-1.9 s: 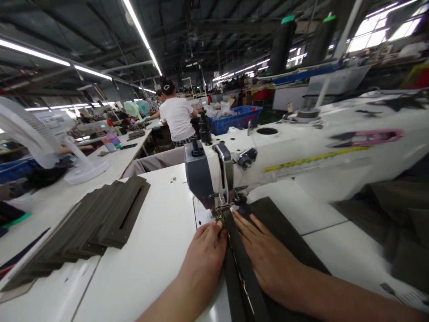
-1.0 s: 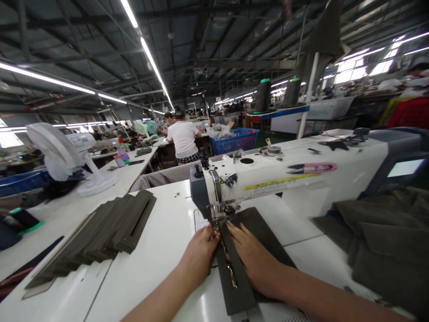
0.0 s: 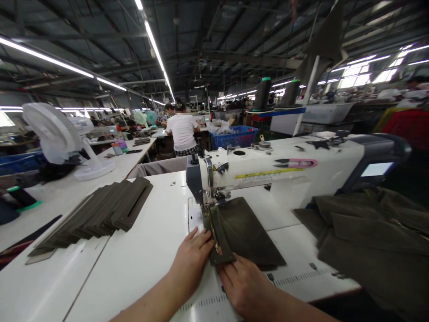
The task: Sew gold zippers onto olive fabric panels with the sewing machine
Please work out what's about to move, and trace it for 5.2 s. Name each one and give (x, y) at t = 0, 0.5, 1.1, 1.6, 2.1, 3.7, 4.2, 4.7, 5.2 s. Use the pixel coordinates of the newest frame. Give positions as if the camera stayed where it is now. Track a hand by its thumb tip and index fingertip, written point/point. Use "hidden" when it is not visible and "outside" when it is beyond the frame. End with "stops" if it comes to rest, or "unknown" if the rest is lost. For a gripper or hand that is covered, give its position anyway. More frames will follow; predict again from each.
olive fabric panel with gold zipper: (238, 233) (233, 224) (232, 214) (232, 214) (231, 213) (241, 208) (244, 210) (243, 210) (230, 213)
left hand: (208, 248)/(217, 244) (211, 234)/(216, 233) (210, 221)/(212, 222) (207, 220)/(211, 221) (206, 222)/(211, 220) (213, 236)/(219, 233) (211, 231)/(215, 234) (211, 236)/(214, 239) (204, 232)/(213, 227)
right hand: (227, 276)/(215, 264) (224, 258)/(213, 250) (218, 240)/(210, 236) (217, 238)/(210, 235) (215, 234)/(209, 232) (214, 213)/(212, 215) (217, 208)/(216, 211) (220, 210)/(219, 212) (218, 236)/(211, 238)

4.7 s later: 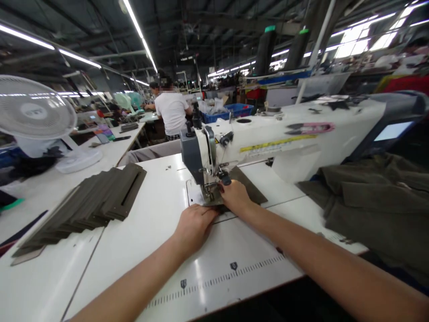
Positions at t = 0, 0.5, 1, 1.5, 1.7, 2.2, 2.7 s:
olive fabric panel with gold zipper: (247, 188) (233, 191) (236, 189) (231, 185) (232, 182) (238, 181) (238, 181)
left hand: (214, 218)/(217, 220) (207, 214)/(216, 208) (212, 209)/(217, 206) (208, 204)/(212, 202) (206, 205)/(211, 206) (209, 201)/(210, 203) (206, 200)/(207, 203)
right hand: (220, 190)/(220, 192) (222, 216)/(214, 220) (220, 213)/(218, 218) (221, 202)/(216, 204) (220, 199)/(212, 199) (216, 194)/(210, 198) (217, 192)/(212, 199)

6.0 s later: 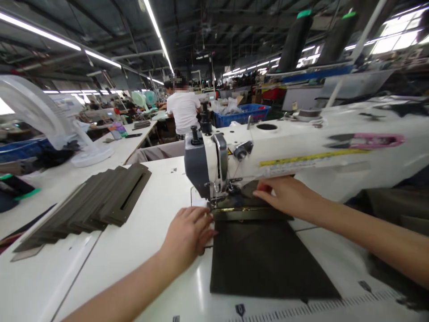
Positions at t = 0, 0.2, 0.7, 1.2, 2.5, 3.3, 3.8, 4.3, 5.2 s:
olive fabric panel with gold zipper: (255, 234) (235, 236) (253, 210) (264, 221) (260, 210) (233, 234) (237, 269) (235, 256) (260, 248)
left hand: (217, 229)/(218, 224) (212, 221)/(218, 218) (211, 219)/(216, 218) (212, 220)/(216, 220) (209, 214)/(211, 217) (208, 214)/(210, 217) (220, 245)/(230, 237) (230, 243)/(229, 226) (217, 213)/(217, 215)
right hand: (251, 203)/(256, 207) (242, 241)/(240, 243) (223, 230)/(225, 227) (227, 223)/(219, 211) (228, 212)/(217, 211) (234, 212)/(225, 206) (246, 252)/(270, 276) (250, 254)/(264, 276) (203, 273)/(209, 238)

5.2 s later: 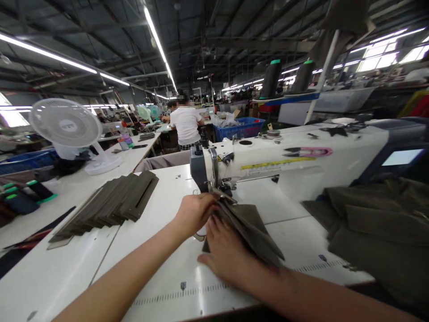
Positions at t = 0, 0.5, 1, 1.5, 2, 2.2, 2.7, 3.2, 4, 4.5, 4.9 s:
olive fabric panel with gold zipper: (247, 231) (240, 233) (240, 239) (245, 241) (234, 243) (234, 245) (236, 251) (243, 255) (236, 240) (239, 222) (238, 222)
left hand: (214, 205)/(214, 207) (210, 231)/(214, 234) (210, 229)/(217, 226) (211, 228)/(217, 227) (211, 227)/(220, 219) (213, 225)/(218, 220) (207, 226)/(218, 216) (210, 225)/(220, 218) (210, 219)/(218, 214) (212, 236)/(219, 232) (213, 235)/(220, 230)

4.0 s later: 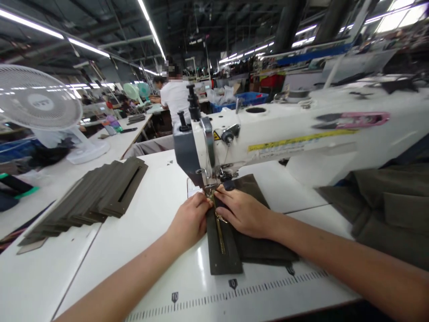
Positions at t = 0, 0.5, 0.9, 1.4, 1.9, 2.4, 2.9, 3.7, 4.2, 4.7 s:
olive fabric panel with gold zipper: (238, 240) (242, 219) (240, 219) (238, 206) (234, 197) (228, 222) (230, 222) (234, 197) (233, 192) (233, 192)
left hand: (206, 214)/(215, 208) (207, 237)/(217, 231) (208, 234)/(218, 228) (210, 218)/(217, 216) (207, 218)/(214, 213) (202, 229)/(217, 209) (204, 229)/(218, 212) (205, 221)/(216, 212) (203, 216)/(213, 208) (209, 216)/(215, 215)
right hand: (219, 214)/(214, 200) (227, 264)/(216, 247) (231, 259)/(216, 252) (226, 237)/(214, 233) (220, 221)/(218, 223) (218, 194)/(220, 195) (219, 190)/(221, 191) (224, 230)/(210, 216) (223, 216)/(212, 209) (224, 216)/(215, 211)

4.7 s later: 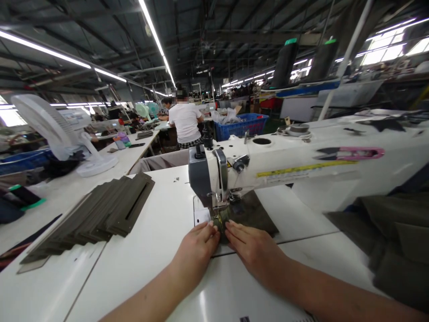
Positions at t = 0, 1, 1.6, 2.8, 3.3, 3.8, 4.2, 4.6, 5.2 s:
olive fabric panel with gold zipper: (241, 215) (249, 207) (249, 206) (249, 243) (253, 236) (254, 244) (247, 257) (246, 260) (254, 261)
left hand: (218, 240)/(223, 239) (213, 224)/(216, 230) (213, 222)/(216, 226) (215, 247)/(220, 262) (285, 297)/(288, 272) (212, 234)/(215, 230) (215, 227)/(219, 234) (215, 228)/(218, 227) (215, 229)/(218, 230)
right hand: (233, 240)/(223, 234) (226, 224)/(220, 225) (225, 221)/(220, 223) unknown

